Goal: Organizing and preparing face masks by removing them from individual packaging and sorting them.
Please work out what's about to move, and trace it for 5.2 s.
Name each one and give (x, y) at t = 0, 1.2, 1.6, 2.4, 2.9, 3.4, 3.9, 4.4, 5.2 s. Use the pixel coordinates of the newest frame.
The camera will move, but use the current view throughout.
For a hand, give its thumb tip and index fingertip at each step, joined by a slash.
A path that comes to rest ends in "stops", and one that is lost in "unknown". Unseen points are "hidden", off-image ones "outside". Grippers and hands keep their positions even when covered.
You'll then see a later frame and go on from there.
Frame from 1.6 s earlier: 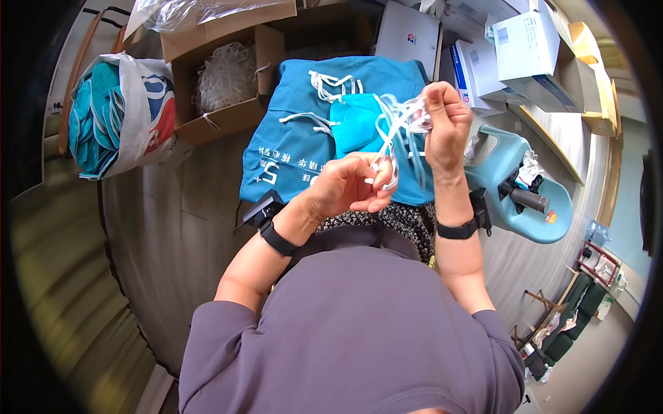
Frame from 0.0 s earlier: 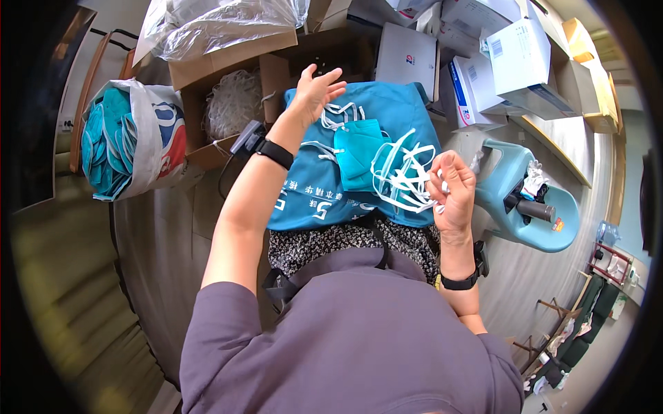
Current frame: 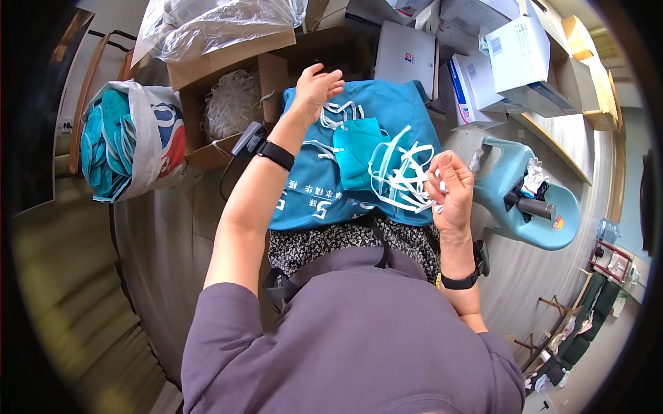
bunch of teal masks with white straps: (397, 171) (418, 190) (422, 183) (440, 179) (370, 181) (400, 157) (424, 164) (414, 172) (408, 196)
teal folded face mask: (356, 149) (418, 126) (436, 130) (434, 136) (360, 182) hidden hidden hidden hidden
teal folded face mask: hidden (363, 172) (363, 172) (363, 172) (363, 172) (363, 172) (363, 172) (366, 168) (405, 143)
left hand: (343, 73)/(322, 66) (388, 146)/(377, 146) (351, 162)/(346, 178) (350, 122)/(365, 130) (375, 149)/(365, 143) (404, 184)/(394, 207) (371, 188)/(383, 195) (362, 151)/(350, 142) (381, 146)/(373, 145)
right hand: (445, 155)/(436, 170) (432, 118)/(441, 140) (450, 118)/(454, 136) (454, 120)/(477, 109) (378, 153)/(370, 147) (462, 124)/(461, 132) (460, 151)/(444, 164) (456, 160)/(448, 164) (429, 128)/(429, 147)

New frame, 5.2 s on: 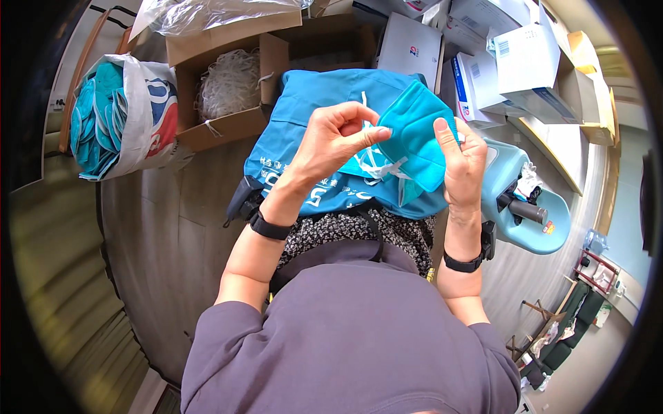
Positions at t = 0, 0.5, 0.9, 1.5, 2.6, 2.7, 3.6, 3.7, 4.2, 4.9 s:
bunch of teal masks with white straps: (410, 186) (412, 187) (414, 188) (432, 161) (456, 125) (440, 122) (436, 152) (429, 153) (396, 148) (405, 177)
teal folded face mask: (365, 162) (365, 162) (365, 162) (365, 162) (365, 162) (365, 162) (365, 153) (357, 137) (415, 92) (437, 91)
left hand: (387, 132)/(377, 132) (401, 162)/(383, 158) (393, 162)/(382, 162) (347, 113)/(347, 135) (387, 191)/(368, 216) (382, 181)/(370, 209) (360, 142)/(349, 140) (353, 121)/(346, 126) (358, 82)/(365, 102) (413, 148)/(404, 141)
right hand: (437, 120)/(434, 139) (441, 110)/(430, 120) (449, 114)/(437, 117) (443, 124)/(455, 116) (492, 124)/(488, 117) (485, 125)/(479, 122) (510, 142)/(493, 151) (500, 140)/(487, 148) (415, 133)/(419, 120) (442, 124)/(434, 152)

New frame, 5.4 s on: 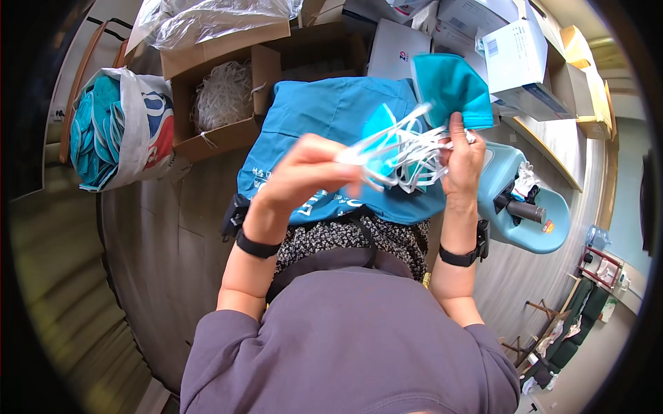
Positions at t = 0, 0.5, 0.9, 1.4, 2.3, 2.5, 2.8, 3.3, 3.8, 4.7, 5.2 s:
bunch of teal masks with white straps: (399, 153) (386, 161) (396, 144) (382, 147) (434, 139) (390, 109) (386, 106) (383, 136) (364, 142) (345, 173) (376, 175)
teal folded face mask: (452, 91) (401, 111) (362, 106) (356, 116) hidden hidden hidden hidden hidden hidden hidden
teal folded face mask: hidden hidden hidden hidden hidden hidden hidden hidden hidden (316, 115) (324, 132)
left hand: (345, 166)/(351, 186) (310, 103)/(347, 103) (345, 122)/(364, 136) (368, 159)/(363, 179) (351, 211)/(337, 233) (350, 171)/(356, 191) (366, 152)/(383, 162) (304, 62)/(317, 69) (320, 81)/(321, 87) (310, 125)/(305, 109) (343, 154)/(339, 148)
right hand: (452, 114)/(444, 133) (414, 128)/(413, 149) (418, 127)/(420, 112) (384, 150)/(376, 134) (473, 105)/(475, 107) (440, 99)/(430, 109) (446, 101)/(436, 110) (418, 136)/(405, 145) (335, 190)/(323, 178) (344, 199)/(353, 182) (355, 165)/(362, 160)

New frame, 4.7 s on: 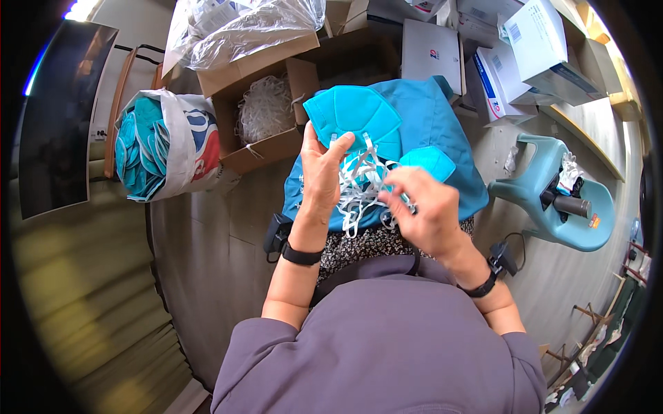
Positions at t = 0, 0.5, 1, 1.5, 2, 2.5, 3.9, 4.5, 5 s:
bunch of teal masks with white straps: (378, 171) (408, 170) stops
teal folded face mask: (352, 119) (361, 135) (353, 148) (330, 151) (332, 179) (342, 136) (383, 227) (311, 232) (338, 233)
left hand: (348, 129)/(342, 115) (381, 155)/(377, 150) (371, 169)/(370, 161) (334, 173)/(334, 163) (329, 193)/(336, 176) (329, 161)/(346, 168) (357, 215)/(355, 201) (295, 218)/(293, 216) (326, 206)/(336, 199)
right hand: (384, 199)/(392, 182) (395, 165)/(400, 160) (388, 171)/(387, 168) (370, 185)/(355, 164) (423, 132)/(422, 132) (351, 182)/(360, 170) (376, 209)/(372, 202) (432, 179)/(432, 183) (463, 164)/(449, 149)

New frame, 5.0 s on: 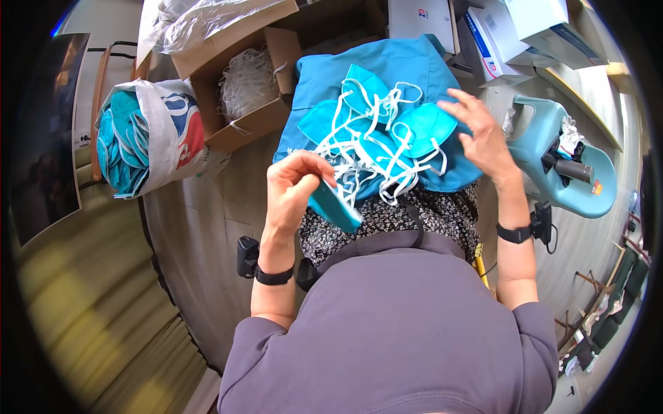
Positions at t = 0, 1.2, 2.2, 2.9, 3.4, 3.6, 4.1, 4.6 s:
teal folded face mask: (334, 205) (384, 189) (360, 213) (341, 218) (325, 237) (325, 237) (338, 215) (344, 231)
teal folded face mask: (425, 128) (386, 92) (334, 131) (319, 130) (316, 136) (362, 139) (333, 124) (313, 152)
left hand: (318, 177)/(327, 168) (390, 113)/(391, 124) (366, 139)/(365, 141) (338, 132)/(349, 143) (325, 157)/(335, 172) (338, 146)/(360, 176) (335, 137)/(340, 150) (307, 159)/(316, 169)
right hand: (463, 123)/(447, 107) (405, 125)/(409, 123) (390, 128)/(388, 128) (358, 150)/(360, 146) (383, 113)/(376, 93) (367, 122)/(360, 99) (360, 119)/(368, 107) (390, 128)/(385, 123)

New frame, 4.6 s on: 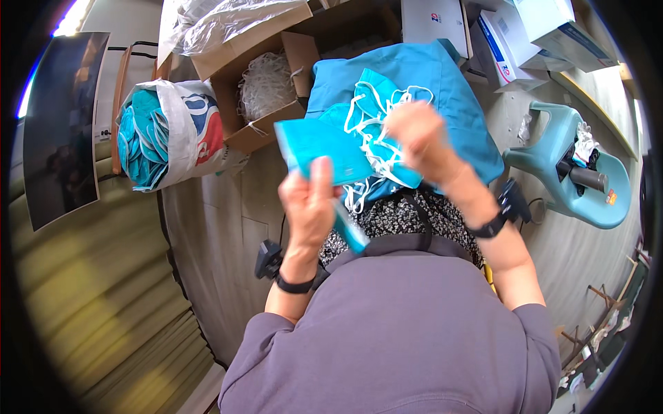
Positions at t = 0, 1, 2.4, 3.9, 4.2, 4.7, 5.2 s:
bunch of teal masks with white straps: (375, 124) (375, 124) (375, 124) (375, 124) (375, 124) (392, 106) (375, 122)
teal folded face mask: (350, 230) (358, 240) (344, 240) (354, 227) (312, 178) (297, 203) (289, 223)
teal folded face mask: (323, 151) (390, 157) (366, 185) (388, 183) (392, 185) (374, 240) (288, 209)
left hand: (317, 158)/(326, 168) (391, 169)/(397, 195) (365, 178)/(359, 182) (377, 190)/(373, 178) (367, 204)/(376, 198) (335, 234)/(345, 226) (272, 180)/(288, 180)
right hand: (401, 131)/(396, 125) (402, 189)/(402, 179) (375, 169)/(374, 163) (384, 162)/(395, 164) (397, 132)/(405, 135) (420, 109)/(427, 112) (406, 192)/(401, 179)

